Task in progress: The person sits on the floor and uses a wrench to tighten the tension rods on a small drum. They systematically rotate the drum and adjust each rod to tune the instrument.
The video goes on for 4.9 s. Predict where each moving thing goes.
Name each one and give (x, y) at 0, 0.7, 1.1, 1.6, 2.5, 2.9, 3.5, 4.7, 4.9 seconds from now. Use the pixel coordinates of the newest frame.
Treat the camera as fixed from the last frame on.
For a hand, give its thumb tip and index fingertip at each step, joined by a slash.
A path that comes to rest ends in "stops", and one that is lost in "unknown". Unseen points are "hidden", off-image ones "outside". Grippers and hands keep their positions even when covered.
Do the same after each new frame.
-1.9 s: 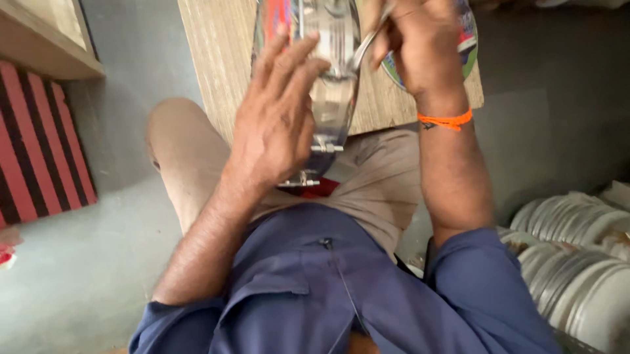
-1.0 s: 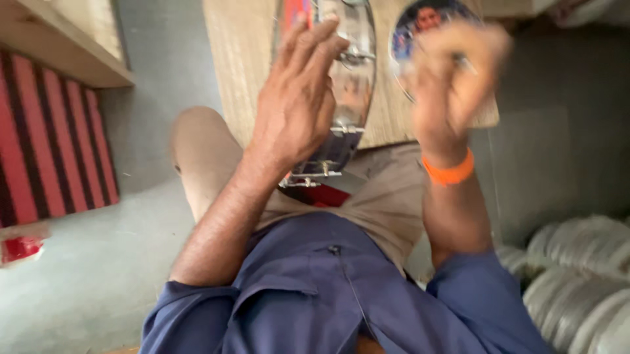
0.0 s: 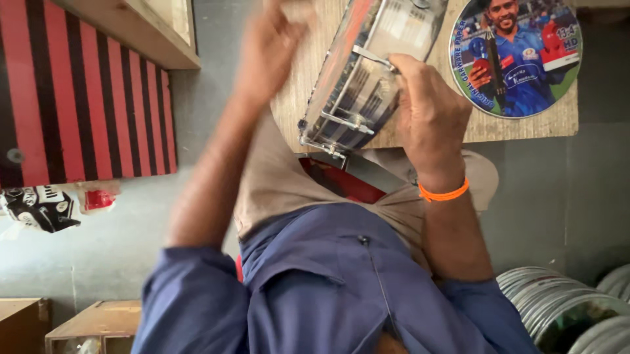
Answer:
small chrome drum with printed head: (369, 64) (385, 39) (383, 43) (383, 52) (382, 46) (384, 41) (385, 43) (378, 61) (382, 58)
silver open-ended wrench: hidden hidden hidden hidden hidden hidden hidden (501, 81) (455, 74)
left hand: (325, 35)/outside (357, 58)/(348, 16) (357, 59)/(349, 14) (362, 68)/(355, 15) (364, 69)/(355, 15) (363, 71)/(352, 15) (379, 46)/outside (393, 53)/(409, 27) (385, 53)/(408, 36)
right hand: (400, 73)/(399, 58) (416, 42)/(408, 20) (410, 36)/(407, 17) (414, 44)/(414, 27) (414, 39)/(411, 26) (414, 37)/(413, 23) (419, 42)/(415, 28) (525, 84)/(537, 59) (468, 82)/(477, 70)

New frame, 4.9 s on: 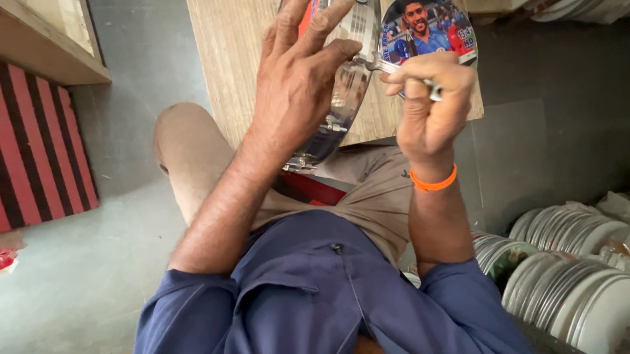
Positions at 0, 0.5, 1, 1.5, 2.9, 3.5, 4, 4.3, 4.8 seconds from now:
small chrome drum with printed head: (330, 67) (321, 67) (319, 68) (320, 64) (321, 53) (323, 57) (331, 69) (335, 62) (330, 66)
silver open-ended wrench: (402, 75) (358, 95) (398, 27) (372, 95) (366, 25) (439, 65) (395, 86) (371, 99) (423, 60)
left hand: (332, 62)/(351, 44) (334, 68)/(352, 48) (346, 81)/(361, 52) (343, 71)/(360, 45) (322, 73)/(338, 47) (306, 86)/(308, 73) (323, 67)/(339, 52) (320, 74)/(342, 54) (311, 80)/(335, 59)
right hand: (414, 81)/(419, 69) (337, 118)/(331, 118) outside (356, 114)/(345, 121) outside/(371, 9) (466, 45)/(455, 32) (394, 86)/(395, 81) (352, 115)/(354, 113) (447, 41)/(427, 43)

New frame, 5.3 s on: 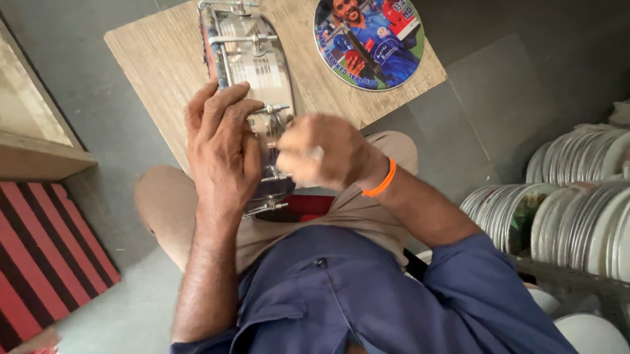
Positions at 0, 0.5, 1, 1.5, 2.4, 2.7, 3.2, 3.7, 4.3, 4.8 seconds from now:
small chrome drum with printed head: (254, 98) (249, 115) (254, 131) (249, 136) (252, 131) (251, 133) (251, 134) (257, 133) (256, 144) (252, 144)
silver open-ended wrench: (297, 136) (340, 102) (347, 116) (348, 121) (354, 129) (354, 131) (355, 134) (374, 127) (404, 117) (393, 152)
left hand: (244, 134)/(257, 104) (257, 140)/(262, 111) (269, 145)/(275, 118) (273, 144)/(277, 119) (272, 143)/(277, 118) (271, 141)/(277, 116) (273, 141)/(278, 116) (276, 141)/(280, 115) (273, 144)/(276, 121) (276, 149)/(280, 123)
right hand: (293, 152)/(291, 145) (341, 89)/(347, 68) (347, 97)/(347, 88) (350, 107)/(348, 93) (355, 116)/(351, 105) (354, 119)/(351, 108) (354, 121)/(349, 111) (460, 62)/(459, 45) (400, 102)/(390, 96) (391, 143)/(383, 136)

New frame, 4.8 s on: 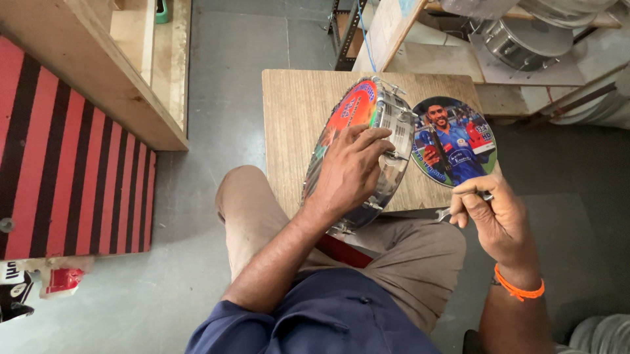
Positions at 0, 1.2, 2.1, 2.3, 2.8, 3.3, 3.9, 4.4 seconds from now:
small chrome drum with printed head: (359, 153) (361, 150) (356, 139) (358, 140) stops
silver open-ended wrench: (465, 206) (464, 186) (416, 174) (398, 187) (380, 189) (373, 188) (396, 175) (384, 138)
left hand: (373, 165)/(388, 147) (366, 154)/(382, 139) (349, 123)/(370, 106) (350, 120)/(369, 103) (352, 115)/(359, 106) stops
right hand: (466, 197)/(460, 190) (488, 175)/(487, 173) (423, 179)/(428, 172) (396, 190)/(402, 186) (366, 207)/(367, 210) (365, 211)/(361, 213) (396, 177)/(404, 177) (393, 131)/(388, 133)

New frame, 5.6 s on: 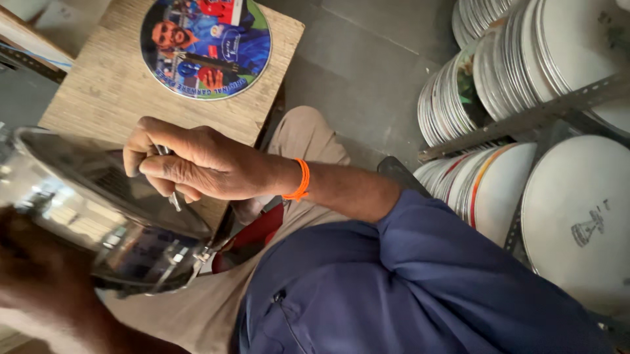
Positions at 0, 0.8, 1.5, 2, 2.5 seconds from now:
small chrome drum with printed head: (103, 211) (69, 238) (60, 235) (60, 237) (72, 234)
silver open-ended wrench: (169, 177) (64, 220) (65, 220) (66, 220) (73, 184)
left hand: (36, 248)/(41, 247) (67, 251)/(12, 226) (83, 250)/(38, 222) (81, 248)/(31, 226) (99, 249)/(55, 225)
right hand: (153, 166)/(146, 170) (62, 220)/(54, 209) unknown

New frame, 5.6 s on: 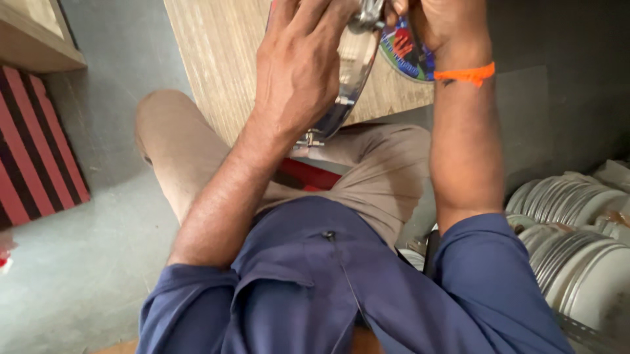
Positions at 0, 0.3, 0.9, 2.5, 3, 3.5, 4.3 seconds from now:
small chrome drum with printed head: (330, 47) (332, 49) (327, 48) (330, 46) (336, 47) (331, 49) (338, 35)
silver open-ended wrench: hidden hidden (439, 93) (391, 33) (384, 3) (386, 43) (447, 65)
left hand: (319, 49)/(348, 11) (324, 68)/(340, 28) (319, 67)/(328, 53) (315, 48)/(344, 5) (317, 55)/(347, 11) (317, 51)/(348, 11) (311, 71)/(307, 35)

